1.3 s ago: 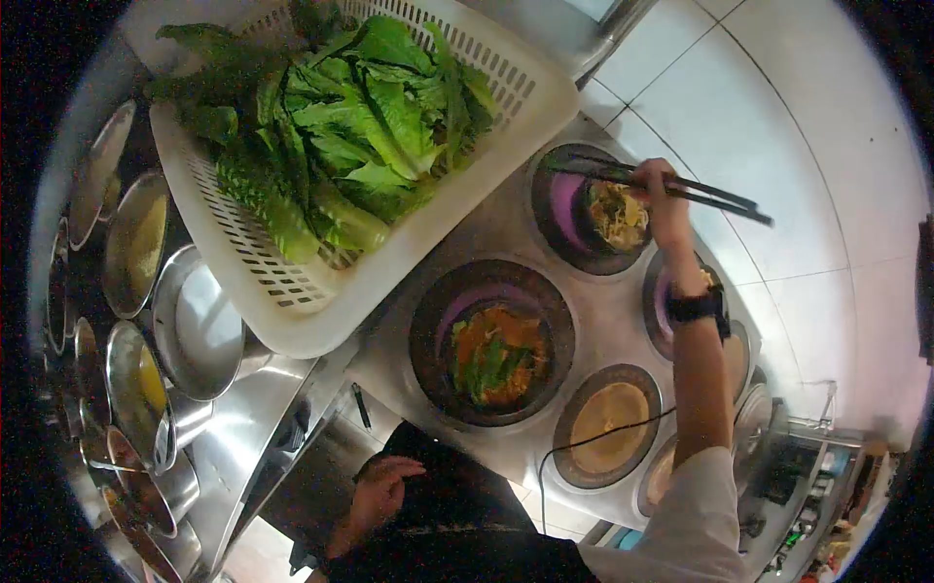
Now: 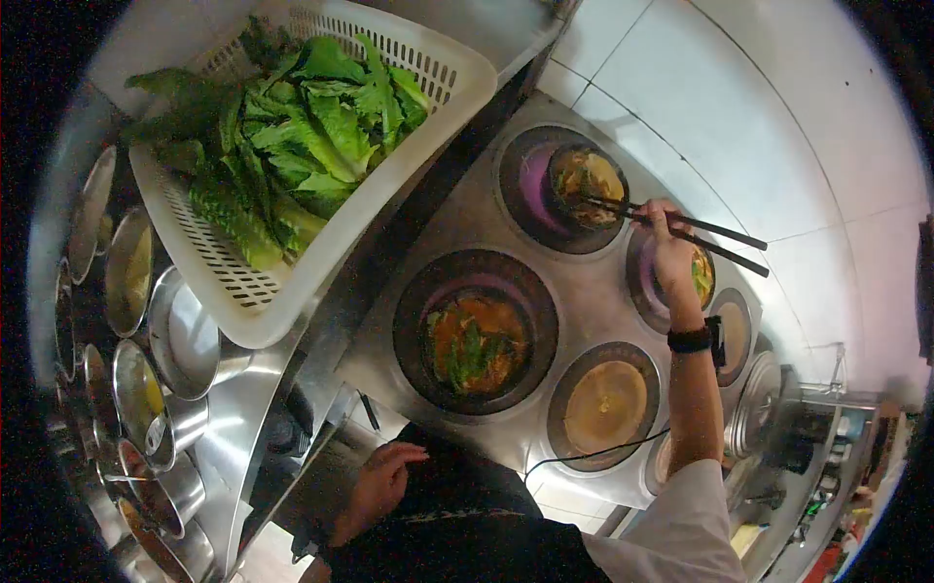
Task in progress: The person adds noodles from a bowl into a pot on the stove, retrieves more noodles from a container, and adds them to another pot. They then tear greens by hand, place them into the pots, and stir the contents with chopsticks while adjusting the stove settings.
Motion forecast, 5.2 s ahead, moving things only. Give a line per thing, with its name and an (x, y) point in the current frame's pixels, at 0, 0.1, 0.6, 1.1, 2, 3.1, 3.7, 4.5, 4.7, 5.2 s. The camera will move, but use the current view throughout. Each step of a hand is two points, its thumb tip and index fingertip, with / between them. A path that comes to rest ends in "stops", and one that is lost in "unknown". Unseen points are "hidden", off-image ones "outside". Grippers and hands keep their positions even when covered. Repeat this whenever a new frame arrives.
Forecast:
pair of long black chopsticks: (677, 227) (688, 224) (687, 240) (703, 240) (762, 333) (758, 357) (794, 338) (733, 365) (755, 357) (794, 343)
left hand: (403, 468)/(422, 457) (406, 471)/(424, 459) (412, 472)/(432, 462) (420, 476)/(438, 466) (442, 484)/(467, 473) (469, 498)/(494, 489) stops
right hand: (657, 209)/(649, 217) (664, 205)/(654, 213) (675, 216)/(665, 221) (697, 220)/(688, 226) (770, 317)/(757, 318) (769, 349)/(760, 348) (800, 321)/(788, 328) (746, 356)/(736, 354) (768, 349)/(758, 347) (800, 327)/(788, 331)

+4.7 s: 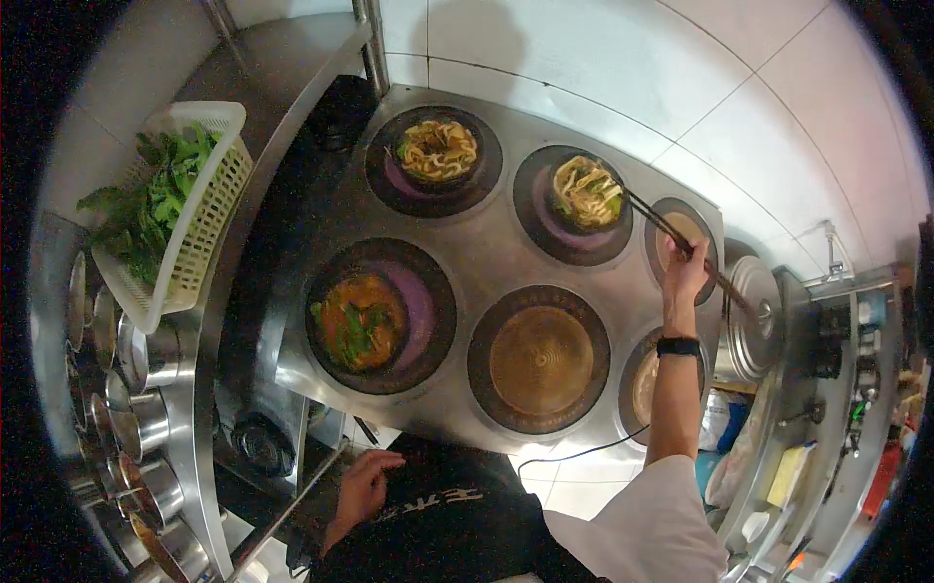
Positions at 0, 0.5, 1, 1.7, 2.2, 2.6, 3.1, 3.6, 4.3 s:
pair of long black chopsticks: (692, 254) (708, 209) (662, 265) (715, 215) (693, 251) (688, 207) (698, 233) (534, 189) (501, 162)
left hand: (380, 473)/(399, 463) (378, 474)/(397, 464) (374, 474)/(392, 462) (380, 471)/(397, 460) (376, 473)/(395, 462) (376, 473)/(393, 462) (379, 474)/(398, 461) (395, 481)/(410, 466) (386, 534)/(392, 520)
right hand: (704, 239)/(690, 240) (704, 184)/(692, 198) (660, 236)/(646, 241) (705, 190)/(695, 201) (685, 222)/(672, 230) (671, 181)/(662, 192) (686, 211)/(679, 216) (518, 170)/(505, 176) (475, 152)/(468, 157)

